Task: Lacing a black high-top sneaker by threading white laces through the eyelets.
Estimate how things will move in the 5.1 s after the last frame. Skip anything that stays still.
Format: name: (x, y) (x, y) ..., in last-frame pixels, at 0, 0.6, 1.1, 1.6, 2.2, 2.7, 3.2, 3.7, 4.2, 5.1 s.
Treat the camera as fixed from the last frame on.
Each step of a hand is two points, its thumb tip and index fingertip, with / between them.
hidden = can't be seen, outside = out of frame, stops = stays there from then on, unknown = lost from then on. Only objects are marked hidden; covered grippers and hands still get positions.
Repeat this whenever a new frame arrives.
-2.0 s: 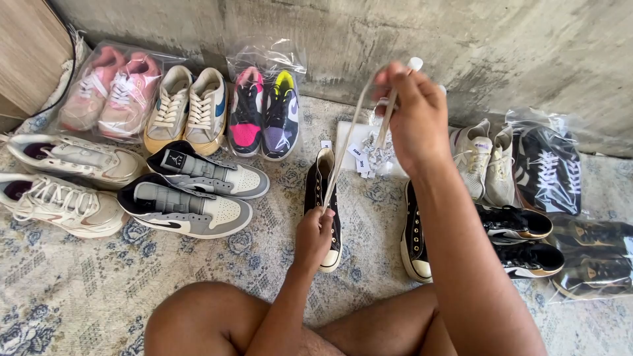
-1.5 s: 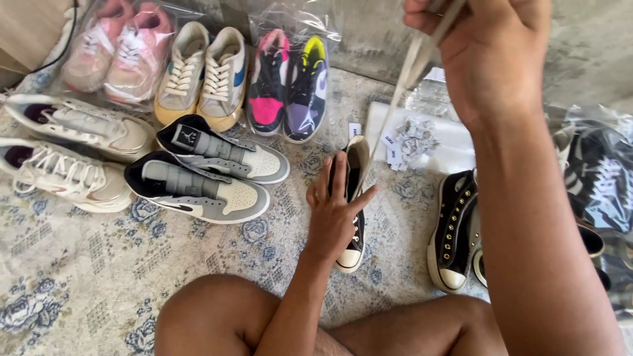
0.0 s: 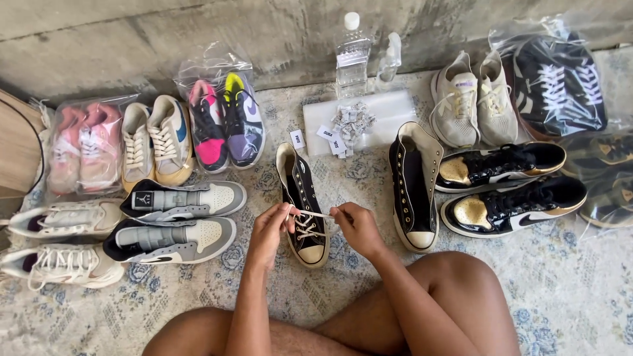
black high-top sneaker: (302, 205) (302, 205) (302, 205) (302, 205) (302, 205) (315, 202) stops
white shoelace: (313, 215) (315, 217) (322, 217) (325, 211) (328, 210) (373, 198) (364, 212) (335, 206) (329, 207) (334, 211)
left hand: (284, 206)/(300, 212) (294, 207)/(297, 200) (314, 215)/(309, 207) (286, 196)/(301, 212) (308, 234)/(303, 235) (317, 223)/(319, 211) (314, 217)/(311, 217) (313, 213)/(315, 211) (325, 210)/(324, 210) (326, 215)/(327, 212)
right hand: (336, 209)/(335, 218) (332, 218)/(331, 223) (343, 205)/(340, 209) (367, 188)/(367, 198) (353, 199)/(352, 212) (445, 171)/(442, 196) (417, 188)/(427, 217) (359, 184)/(364, 202) (329, 221)/(326, 194) (333, 221)/(330, 206)

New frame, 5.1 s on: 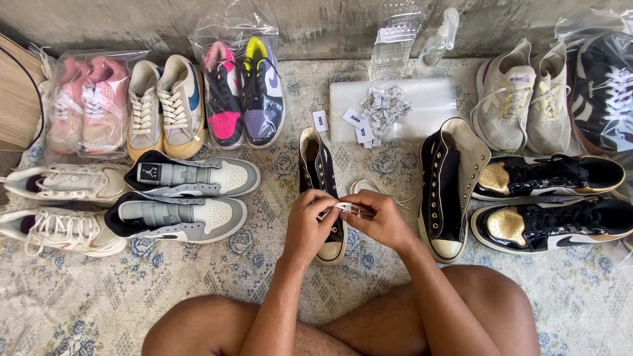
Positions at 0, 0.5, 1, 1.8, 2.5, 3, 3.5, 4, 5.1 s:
white shoelace: (346, 206) (345, 207) (347, 207) (354, 210) (356, 204) (348, 211) (355, 207) (358, 210) (339, 213)
left hand: (337, 209)/(338, 206) (327, 219)/(327, 203) (331, 217)/(327, 211) (344, 221)/(344, 213) (343, 220)/(342, 214) (334, 216)/(333, 211) (348, 214)/(348, 209) (352, 212)/(350, 204) (309, 187)/(315, 182)
right hand: (345, 217)/(342, 201) (368, 206)/(366, 204) (366, 208)/(365, 208) (364, 214)/(369, 211) (369, 217)/(369, 220) (361, 212)/(362, 218) (367, 208)/(368, 218) (359, 210)/(359, 221) (375, 245)/(371, 245)

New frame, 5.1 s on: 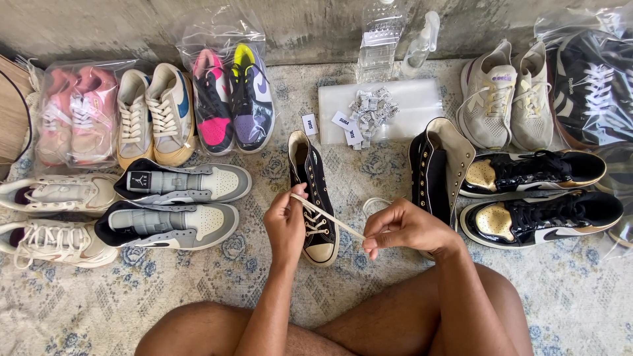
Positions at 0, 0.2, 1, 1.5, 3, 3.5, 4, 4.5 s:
white shoelace: (328, 217) (327, 213) (311, 209) (306, 212) (334, 218) (347, 222) (312, 217) (317, 216)
left hand: (298, 191)/(305, 186) (293, 189)/(299, 185) (257, 185)/(271, 201) (249, 191)/(310, 188) (265, 193)/(267, 215) (284, 206)/(282, 222) (359, 226)/(355, 240) (369, 233)/(362, 233)
right hand: (365, 247)/(361, 247) (372, 239)/(368, 241) (371, 226)/(368, 232) (366, 226)/(363, 233) (408, 183)/(411, 198) (436, 169)/(447, 202) (343, 209)/(344, 222) (353, 210)/(349, 203)

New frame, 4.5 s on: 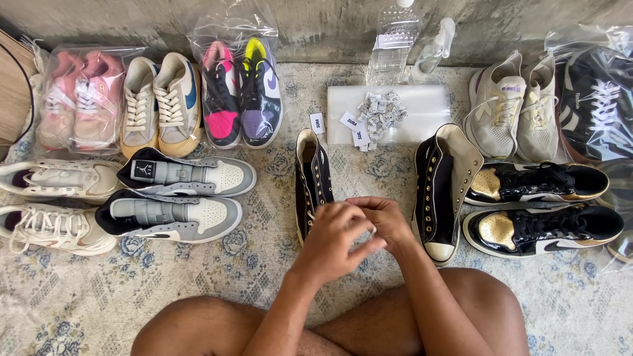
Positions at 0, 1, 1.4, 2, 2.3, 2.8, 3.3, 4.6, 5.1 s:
black high-top sneaker: (316, 192) (319, 196) (324, 188) (334, 192) (332, 189) (328, 192) (328, 192) (353, 183) (316, 188)
white shoelace: (320, 213) (328, 213) (331, 195) (339, 194) (336, 189) (334, 190) (339, 228) (348, 217) (336, 186)
left hand: (372, 232)/(365, 232) (277, 183)/(290, 197) (293, 199)/(305, 213) (311, 220)/(305, 195) (329, 231)/(310, 189) (339, 225)/(341, 203) (324, 214)/(304, 178) (379, 242)/(338, 185) (298, 208)/(276, 173)
right hand: (355, 209)/(351, 202) (330, 269)/(327, 192) (338, 244)/(368, 179) (374, 220)/(353, 194) (370, 218)/(352, 193) (346, 223)/(344, 186) (326, 244)/(356, 199) (390, 206)/(406, 162) (313, 249)/(314, 197)

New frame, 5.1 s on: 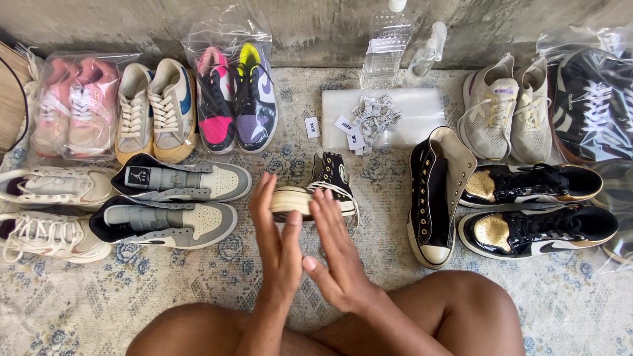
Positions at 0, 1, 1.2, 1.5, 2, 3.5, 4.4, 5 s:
black high-top sneaker: (315, 194) (294, 191) (298, 192) (292, 190) (290, 195) (388, 185) (329, 211) (324, 207)
white shoelace: (334, 192) (302, 188) (310, 188) (301, 185) (311, 190) (328, 226) (340, 199) (333, 197)
left hand: (296, 213)/(275, 178) (283, 194)/(233, 172) (267, 188)/(232, 174) (242, 190)/(229, 176) (263, 196)/(240, 176) (371, 248)/(361, 207) (311, 233)/(323, 213) (302, 232)/(321, 224)
right hand: (311, 254)/(313, 203) (325, 238)/(338, 190) (309, 253)/(302, 207) (326, 251)/(333, 199) (303, 252)/(305, 206) (398, 190)/(460, 169) (336, 251)/(333, 217) (333, 253)/(326, 219)

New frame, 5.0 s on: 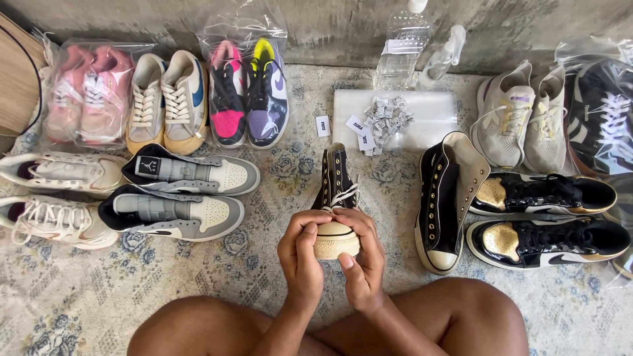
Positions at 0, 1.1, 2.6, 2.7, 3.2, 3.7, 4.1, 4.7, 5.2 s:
black high-top sneaker: (334, 208) (334, 213) (341, 225) (340, 231) (334, 241) (330, 243) (345, 209) (335, 211) (342, 208)
white shoelace: (343, 198) (338, 213) (356, 255) (351, 261) (360, 273) (351, 253) (370, 236) (364, 240) (374, 237)
left hand: (311, 232)/(330, 224) (313, 230)/(312, 208) (341, 213)/(305, 176) (342, 212)/(301, 174) (334, 213)/(294, 174) (310, 210)/(301, 173) (325, 212)/(321, 174) (303, 209)/(305, 178) (337, 210)/(333, 208)
right hand: (342, 255)/(335, 220) (352, 232)/(353, 205) (347, 236)/(340, 220) (349, 235)/(337, 229) (358, 223)/(337, 238) (340, 234)/(332, 205) (352, 232)/(354, 196) (340, 241)/(340, 200) (354, 217)/(373, 189)

